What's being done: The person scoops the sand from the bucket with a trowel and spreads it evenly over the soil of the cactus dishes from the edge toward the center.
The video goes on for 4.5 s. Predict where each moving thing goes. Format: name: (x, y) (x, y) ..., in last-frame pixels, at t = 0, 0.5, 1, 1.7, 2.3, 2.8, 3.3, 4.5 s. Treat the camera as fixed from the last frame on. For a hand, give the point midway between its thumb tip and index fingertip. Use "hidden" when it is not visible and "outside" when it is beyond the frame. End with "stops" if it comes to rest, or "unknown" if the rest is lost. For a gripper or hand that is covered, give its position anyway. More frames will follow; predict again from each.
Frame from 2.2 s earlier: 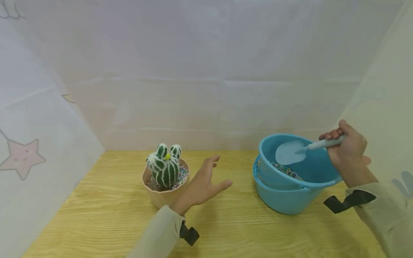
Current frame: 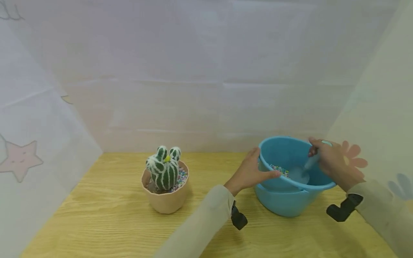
light blue trowel: (306, 168) (306, 166) (301, 172) (296, 165) (303, 157) (305, 156) hidden (271, 150)
right hand: (314, 144) (307, 150) (311, 145) (338, 147) (358, 144) (361, 140) unknown

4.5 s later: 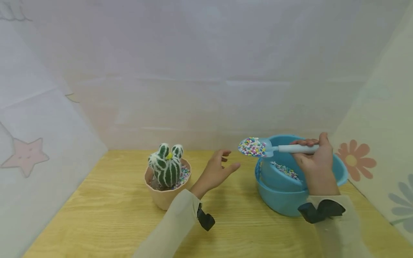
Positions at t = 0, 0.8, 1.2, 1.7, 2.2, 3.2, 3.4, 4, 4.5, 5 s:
light blue trowel: (274, 148) (253, 147) (243, 148) (233, 152) (222, 158) (213, 168) (212, 169) stops
left hand: (240, 157) (227, 159) (225, 165) (219, 176) (214, 188) (172, 205) (160, 198) (155, 175) (156, 177) (157, 179)
right hand: (329, 139) (302, 134) (289, 135) (277, 137) (266, 142) (253, 151) (252, 152) (249, 154) stops

